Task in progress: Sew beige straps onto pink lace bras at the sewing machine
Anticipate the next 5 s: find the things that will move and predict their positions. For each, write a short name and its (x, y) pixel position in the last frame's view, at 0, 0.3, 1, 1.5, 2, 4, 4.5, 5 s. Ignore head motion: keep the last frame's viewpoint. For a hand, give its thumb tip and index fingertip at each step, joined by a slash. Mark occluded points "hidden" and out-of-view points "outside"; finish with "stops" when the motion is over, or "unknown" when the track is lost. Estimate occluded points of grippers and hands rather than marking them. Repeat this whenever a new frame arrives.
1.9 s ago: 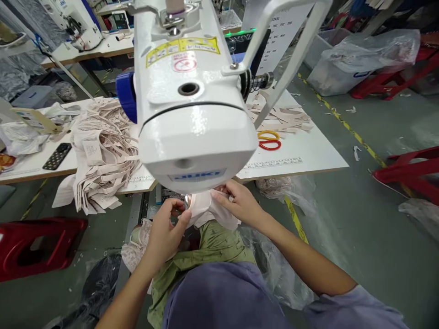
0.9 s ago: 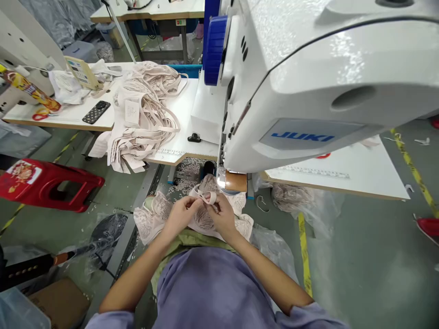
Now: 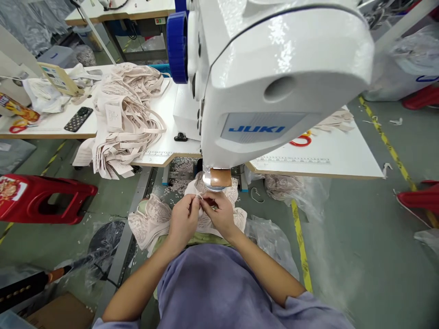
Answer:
pink lace bra with beige strap: (207, 212) (219, 210) (224, 215) (213, 218) (209, 215) (252, 218) (240, 191) (235, 186)
scissors with red and yellow handles: (299, 140) (299, 140) (292, 175) (230, 217) (233, 224) (304, 142) stops
left hand: (197, 198)/(201, 206) (203, 195)/(202, 206) (205, 198)/(206, 207) (206, 200)/(209, 208) (202, 195)/(201, 207) (233, 191)/(228, 205) (220, 188)/(222, 182) (215, 181)/(216, 174)
right hand: (202, 199)/(200, 197) (205, 206)/(199, 204) (288, 182)/(284, 171) (232, 223)/(226, 206) (234, 232)/(230, 214) (255, 191)/(241, 191) (236, 162)/(237, 160) (230, 154)/(231, 155)

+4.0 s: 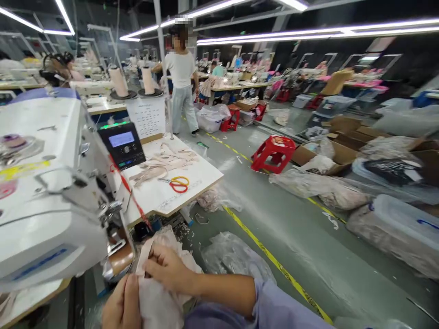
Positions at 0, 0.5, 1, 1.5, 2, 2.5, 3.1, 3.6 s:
pink lace bra with beige strap: (159, 288) (146, 265) (140, 264) (140, 262) (139, 265) (138, 269) (141, 262) (140, 287)
left hand: (133, 275)/(141, 290) (125, 280)/(131, 267) (119, 275)/(124, 262) (118, 274)/(123, 263) (111, 280)/(115, 271) (115, 277)/(121, 271) (119, 277)/(123, 271) (136, 305)/(129, 287)
right hand: (142, 265)/(143, 266) (130, 242)/(133, 237) (124, 236)/(125, 237) (122, 236)/(125, 236) (120, 236)/(124, 236) (128, 239)/(130, 237) (128, 233)/(131, 235) (145, 277)/(146, 276)

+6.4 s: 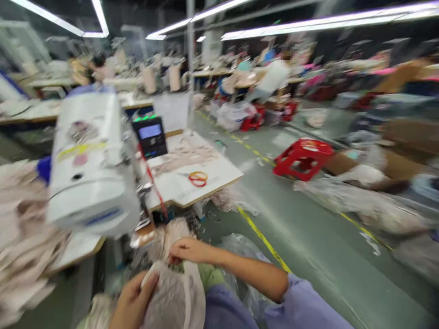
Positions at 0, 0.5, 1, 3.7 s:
pink lace bra with beige strap: (175, 288) (158, 296) (161, 274) (156, 260)
left hand: (161, 268)/(163, 285) (154, 274)/(149, 297) (160, 274)/(163, 277) (142, 242)/(149, 237)
right hand: (167, 256)/(173, 263) (168, 249)/(167, 249) (154, 260)/(152, 264) (144, 215)/(149, 216)

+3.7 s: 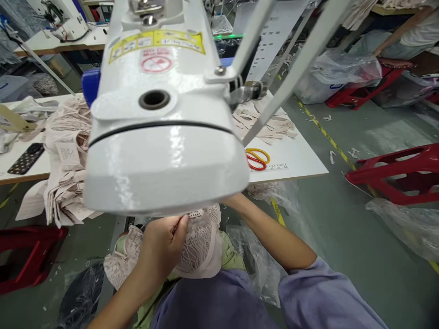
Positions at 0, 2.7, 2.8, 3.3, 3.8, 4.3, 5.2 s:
pink lace bra with beige strap: (199, 242) (206, 225) (205, 227) (194, 228) (197, 224) (199, 230) (174, 256)
left hand: (186, 217)/(191, 211) (195, 227)/(194, 207) (191, 228)/(186, 208) (177, 219)/(171, 208) (182, 224)/(169, 207) (174, 220)/(168, 210) (17, 254)/(22, 256)

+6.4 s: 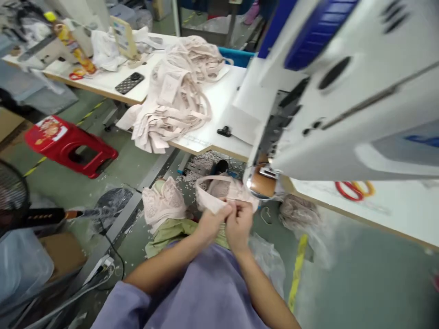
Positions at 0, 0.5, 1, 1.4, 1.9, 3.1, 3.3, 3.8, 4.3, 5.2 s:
pink lace bra with beige strap: (223, 196) (235, 205) (232, 203) (237, 202) (238, 204) (247, 203) (250, 204) (256, 204) (257, 205) (259, 179)
left hand: (230, 206)/(234, 205) (235, 225)/(225, 231) (220, 191)/(217, 200) (238, 203)/(237, 198) (245, 216)/(245, 205) (256, 213)/(258, 216) (257, 213)/(258, 220) (264, 212)/(259, 212) (233, 198)/(241, 197) unknown
right hand: (231, 204)/(232, 205) (233, 226)/(231, 223) unknown

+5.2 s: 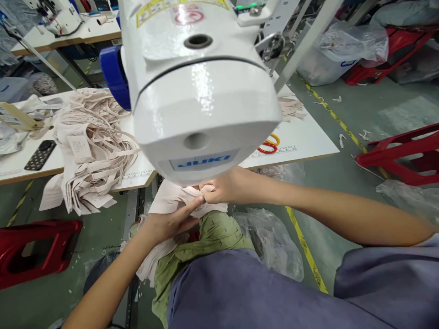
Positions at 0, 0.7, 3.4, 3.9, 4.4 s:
pink lace bra with beige strap: (185, 201) (189, 201) (191, 201) (208, 217) (213, 216)
right hand: (207, 192)/(216, 196) (207, 188)/(204, 190) unknown

